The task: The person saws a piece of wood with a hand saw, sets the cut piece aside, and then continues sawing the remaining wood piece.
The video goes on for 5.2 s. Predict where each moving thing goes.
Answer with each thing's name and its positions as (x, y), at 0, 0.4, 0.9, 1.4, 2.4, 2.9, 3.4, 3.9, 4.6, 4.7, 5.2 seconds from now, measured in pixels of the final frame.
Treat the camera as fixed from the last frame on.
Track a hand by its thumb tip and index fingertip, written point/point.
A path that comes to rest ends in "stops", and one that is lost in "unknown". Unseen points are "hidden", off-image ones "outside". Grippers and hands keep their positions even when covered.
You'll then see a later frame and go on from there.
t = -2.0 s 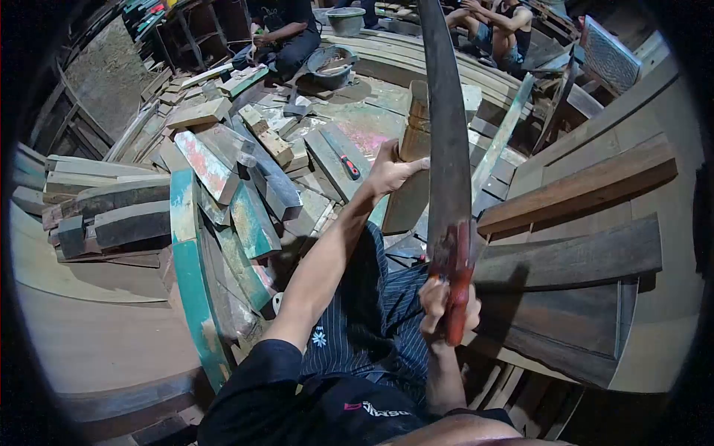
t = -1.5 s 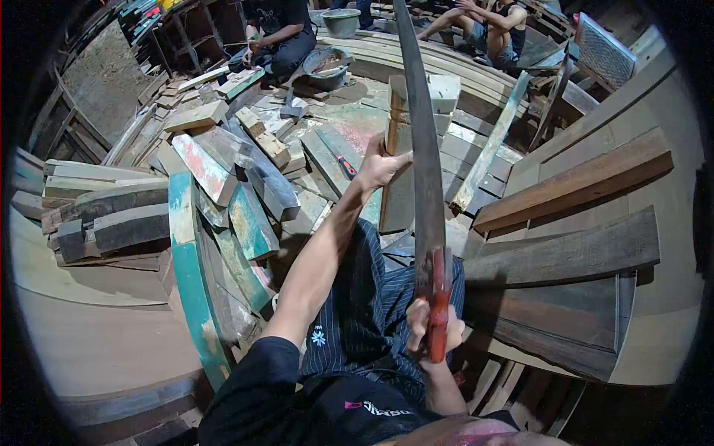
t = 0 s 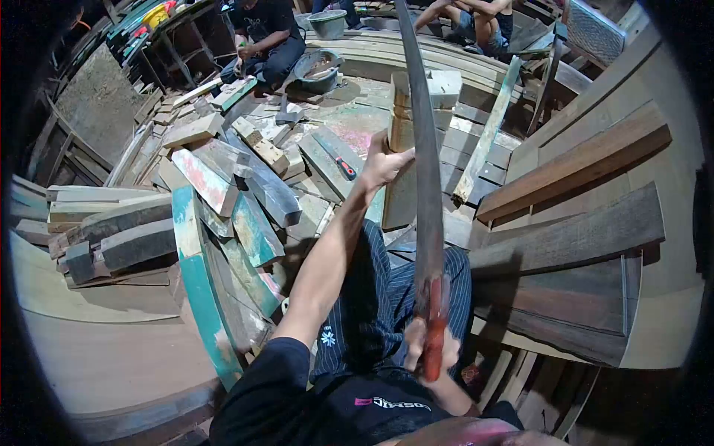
hand saw with red handle: (428, 190) (452, 136) (413, 181) (430, 168) (411, 188) (424, 144) (402, 165) (409, 118) (395, 164) (400, 168) (404, 129)
pale wooden plank: (404, 145) (412, 152) (388, 153) (400, 147) (384, 133) (395, 137) (383, 134) stops
left hand: (421, 153)/(418, 141) (428, 161)/(425, 146) (404, 141)/(400, 134) (401, 155)/(402, 139) (405, 133)/(401, 128) (410, 144)/(410, 136) (398, 138)/(395, 132) (396, 145)/(398, 139) (390, 135)/(387, 132) (394, 137)/(391, 133) (394, 139)/(393, 135)
right hand: (410, 331)/(414, 331) (434, 278)/(442, 278) (422, 329)/(422, 328) (428, 330)/(431, 335) (406, 332)/(410, 330) (411, 283)/(416, 283) (407, 319)/(410, 324) (419, 264)/(416, 266) (410, 323)/(408, 325) (411, 324)/(411, 324) (411, 279)/(413, 281)

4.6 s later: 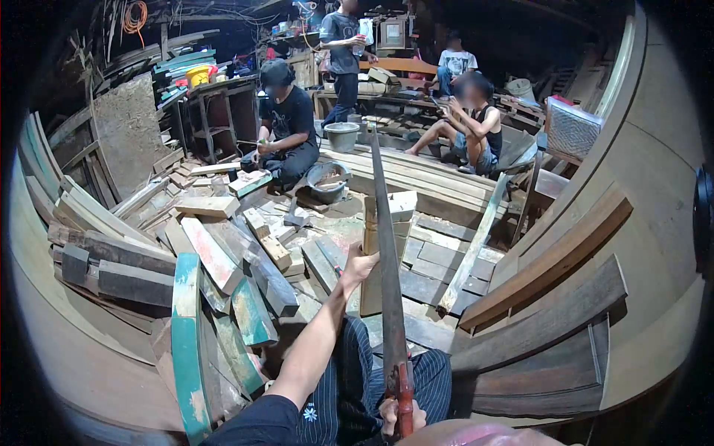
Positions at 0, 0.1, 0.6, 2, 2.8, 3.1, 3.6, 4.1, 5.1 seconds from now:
hand saw with red handle: (389, 273) (393, 276) (400, 245) (404, 230) (382, 277) (403, 253) (399, 252) (413, 250) (407, 269)
pale wooden plank: (377, 251) (380, 250) (381, 251) (383, 254) (381, 248) (386, 253) (379, 254) (391, 259) (390, 256)
left hand: (387, 249)/(385, 247) (390, 251)/(388, 248) (390, 253)/(390, 249) (392, 258)/(392, 251) (387, 249)/(384, 245) (395, 258)/(393, 254) (392, 258)/(391, 254) (394, 266)/(395, 255) (401, 259)/(398, 256)
right hand: (393, 404)/(390, 407) (394, 402)/(394, 404) (396, 358)/(398, 362) (407, 344)/(406, 347) (381, 394)/(388, 396) (399, 372)/(403, 375) (396, 377)/(395, 380) (406, 371)/(407, 375) (401, 390)/(405, 384)

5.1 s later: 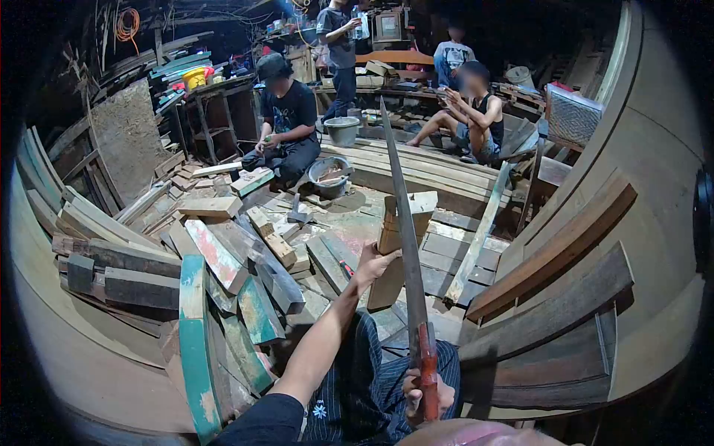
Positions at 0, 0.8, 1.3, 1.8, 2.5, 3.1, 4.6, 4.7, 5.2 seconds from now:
hand saw with red handle: (411, 262) (405, 259) (406, 260) (406, 259) (402, 264) (400, 278) (409, 239) (402, 255) (422, 251)
right hand: (408, 385)/(413, 378) (403, 382)/(408, 381) (404, 382)/(407, 382) (406, 380)/(408, 380) (404, 384)/(405, 382) (402, 404)/(406, 400) (412, 360)/(411, 361) (405, 378)/(406, 379) (416, 376)/(416, 374)

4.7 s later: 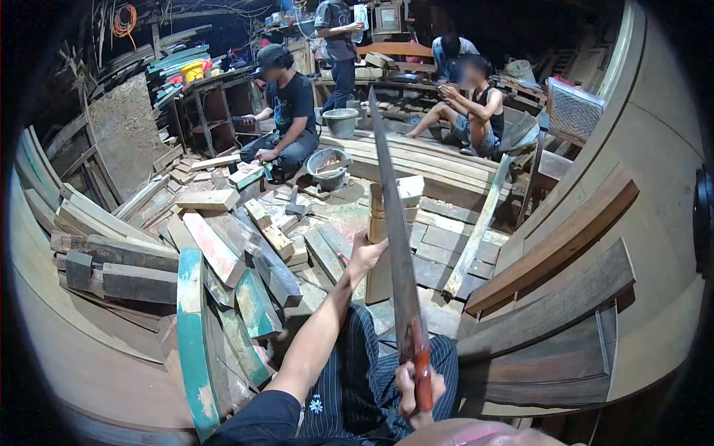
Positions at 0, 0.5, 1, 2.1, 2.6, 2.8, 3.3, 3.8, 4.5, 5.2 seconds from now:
hand saw with red handle: (399, 248) (420, 243) (419, 242) (405, 253) (398, 255) (395, 254) (416, 261) (464, 281) (484, 283) (478, 275)
pale wooden plank: (383, 237) (397, 245) (395, 246) (389, 245) (392, 242) (391, 243) (403, 252) (422, 265) (436, 273) (438, 283)
left hand: (390, 239)/(391, 235) (397, 254)/(399, 244) (389, 259)/(391, 247) (393, 258)/(398, 243) (399, 251)/(397, 242) (400, 250)/(397, 242) (392, 269)/(397, 255) (434, 270)/(427, 261) (447, 276)/(442, 263) (449, 286)/(450, 269)
right hand: (402, 374)/(403, 374) (413, 371)/(413, 370) (407, 367)/(406, 366) (398, 382)/(419, 368) (389, 382)/(400, 380) (381, 384)/(393, 380) (382, 388)/(402, 385) (425, 411)/(444, 397) (463, 385)/(466, 376) (480, 381)/(474, 369)

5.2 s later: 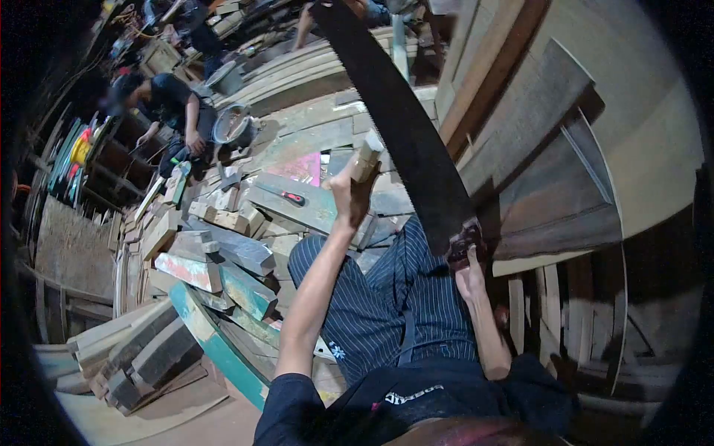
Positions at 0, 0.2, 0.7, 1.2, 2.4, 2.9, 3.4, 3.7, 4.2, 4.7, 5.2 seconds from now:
hand saw with red handle: (411, 139) (419, 141) (449, 144) (434, 133) (334, 131) (346, 119) (355, 107) (366, 105) (313, 117) (191, 120) (184, 127)
pale wooden plank: (364, 173) (377, 172) (388, 169) (373, 164) (314, 174) (317, 167) (322, 163) (331, 166) (328, 168) (302, 174) (297, 181)
left hand: (377, 169)/(367, 152) (384, 169)/(374, 150) (399, 167)/(391, 149) (382, 170)/(373, 151) (336, 169)/(332, 161) (336, 171)/(331, 158) (342, 169)/(336, 156) (346, 169)/(341, 157) (319, 176)/(322, 172) (317, 161)/(311, 152) (312, 160)/(303, 154)
right hand: (474, 247)/(462, 235) (469, 248)/(468, 237) (463, 251)/(463, 242) (466, 249)/(468, 239) (461, 207)/(499, 196) (463, 204)/(497, 190) (476, 184)/(506, 168) (485, 183)/(509, 172) (433, 152)/(471, 90) (220, 30)/outside (188, 40)/outside

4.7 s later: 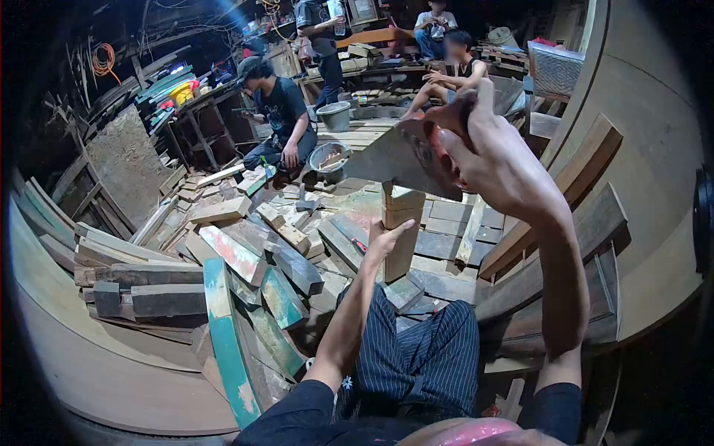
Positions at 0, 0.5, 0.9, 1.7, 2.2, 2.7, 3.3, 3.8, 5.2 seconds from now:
hand saw with red handle: (404, 159) (386, 157) (387, 163) (392, 161) (383, 158) (392, 125) (393, 161) (395, 160) (388, 172)
left hand: (413, 224)/(409, 216) (410, 222)/(403, 214) (407, 216)/(367, 192) (420, 197)/(371, 135) (353, 113)/(372, 105) (377, 80)/(395, 102) (363, 78)/(381, 117) (364, 78)/(386, 101) (357, 212)/(346, 204)
right hand: (452, 128)/(469, 112) (422, 112)/(445, 84) (433, 120)/(457, 69) (408, 131)/(419, 106) (406, 129)/(418, 98) (392, 117)/(410, 104) (519, 301)/(545, 269) (554, 312)/(565, 261) (432, 174)/(445, 154)

